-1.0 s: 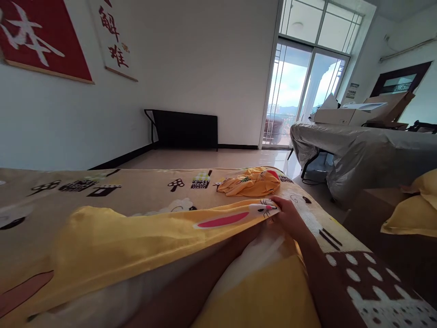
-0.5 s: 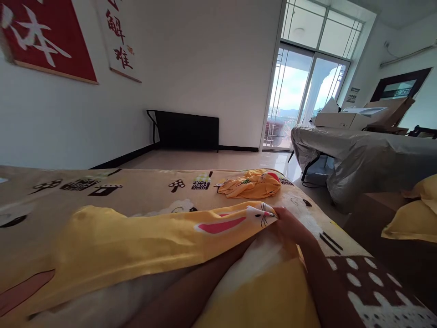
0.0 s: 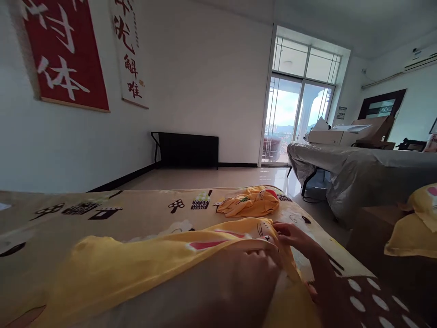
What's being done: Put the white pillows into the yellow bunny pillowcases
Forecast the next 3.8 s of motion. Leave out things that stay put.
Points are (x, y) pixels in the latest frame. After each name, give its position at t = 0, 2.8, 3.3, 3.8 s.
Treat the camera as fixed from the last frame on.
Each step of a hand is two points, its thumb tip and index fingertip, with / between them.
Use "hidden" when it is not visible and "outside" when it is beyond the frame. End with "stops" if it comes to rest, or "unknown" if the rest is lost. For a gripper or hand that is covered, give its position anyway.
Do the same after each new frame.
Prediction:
yellow bunny pillowcase: (164, 264) outside (93, 302) (112, 282)
right hand: (273, 236)/(270, 239) (287, 200)/(286, 170) unknown

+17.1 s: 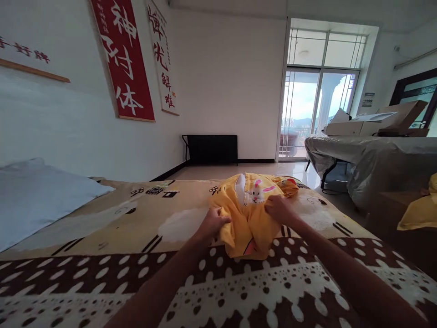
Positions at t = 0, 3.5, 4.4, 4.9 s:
yellow bunny pillowcase: (249, 217) hidden (230, 212) (228, 213)
white pillow: (240, 190) hidden (210, 216) (238, 225)
right hand: (263, 208)/(263, 210) (288, 204)/(286, 204) (277, 210)/(270, 211) (283, 209)/(278, 209)

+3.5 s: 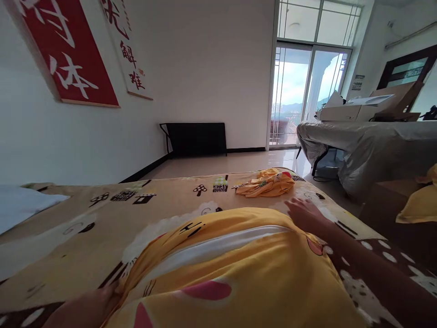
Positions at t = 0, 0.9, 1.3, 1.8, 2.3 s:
yellow bunny pillowcase: hidden (215, 238) (213, 235) (206, 244) (217, 250)
white pillow: hidden (183, 254) (227, 253) (219, 263) hidden
right hand: (290, 212)/(286, 210) (277, 221)/(268, 222) (285, 220)/(278, 220) (278, 222)/(271, 211) (290, 213)/(282, 209)

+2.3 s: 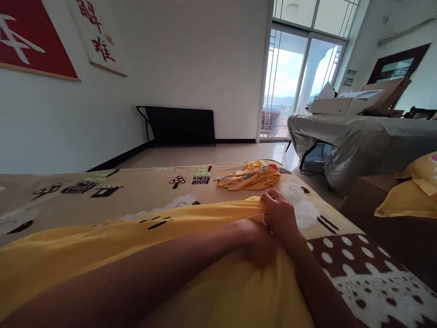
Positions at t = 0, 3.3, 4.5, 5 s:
yellow bunny pillowcase: (178, 260) (171, 253) stops
right hand: (270, 212)/(261, 207) (271, 208)/(263, 198) (265, 213)/(256, 204) (269, 209)/(258, 204)

